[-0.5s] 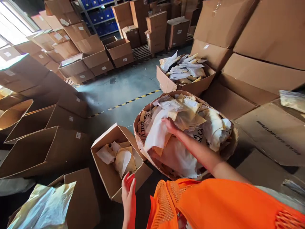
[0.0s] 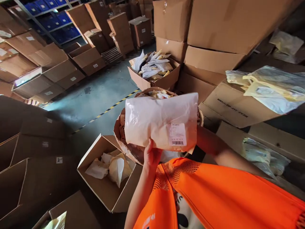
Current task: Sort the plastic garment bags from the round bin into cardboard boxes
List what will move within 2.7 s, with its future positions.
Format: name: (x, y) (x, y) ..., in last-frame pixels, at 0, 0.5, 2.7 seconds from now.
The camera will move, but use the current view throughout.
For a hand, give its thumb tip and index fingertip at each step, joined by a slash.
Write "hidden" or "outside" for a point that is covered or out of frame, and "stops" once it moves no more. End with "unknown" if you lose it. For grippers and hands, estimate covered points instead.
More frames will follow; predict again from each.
white garment bag with barcode label: (161, 121) (153, 123) hidden
left hand: (150, 137)/(152, 133) (148, 143)/(146, 137) (146, 156)/(140, 155)

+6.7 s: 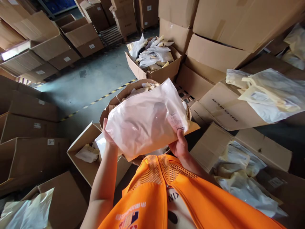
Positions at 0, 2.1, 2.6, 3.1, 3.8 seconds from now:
translucent bag with pink garment: (147, 121) (99, 149) (109, 157) stops
white and yellow bag with handwriting: hidden (156, 128) (149, 126) (141, 123) (144, 126)
left hand: (105, 117)/(122, 114) (134, 125)/(139, 129) (152, 143)/(151, 145) (148, 137)/(150, 130) (132, 136)/(143, 131)
right hand: (179, 127)/(167, 121) (147, 163)/(145, 159) unknown

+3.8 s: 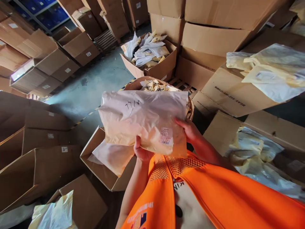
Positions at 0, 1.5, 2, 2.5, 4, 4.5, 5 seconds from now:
white and yellow bag marked 13: hidden hidden (131, 122) (133, 128) hidden hidden hidden
crumpled white and yellow garment bag: hidden (176, 103) hidden hidden (175, 100) (173, 109) (144, 115)
left hand: (136, 133)/(147, 127) (98, 161)/(99, 161) (133, 137)/(140, 129) (137, 141)/(140, 130) (124, 190)/(127, 187) (137, 155)/(135, 153) (138, 126)/(133, 116)

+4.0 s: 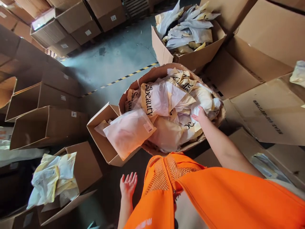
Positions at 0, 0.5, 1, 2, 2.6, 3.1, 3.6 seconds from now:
crumpled white and yellow garment bag: (203, 102) (199, 112) (171, 111) (154, 119) (4, 221) outside outside
left hand: (125, 172)/(127, 169) (148, 150)/(145, 145) (166, 125)/(159, 110) (147, 157)/(164, 147) (22, 220)/(26, 205) outside outside
right hand: (194, 105)/(194, 106) (203, 109)/(200, 110) (212, 155)/(192, 128) (180, 135)/(166, 132) (170, 130)/(169, 122) (144, 148)/(143, 143) (107, 217)/(111, 212)

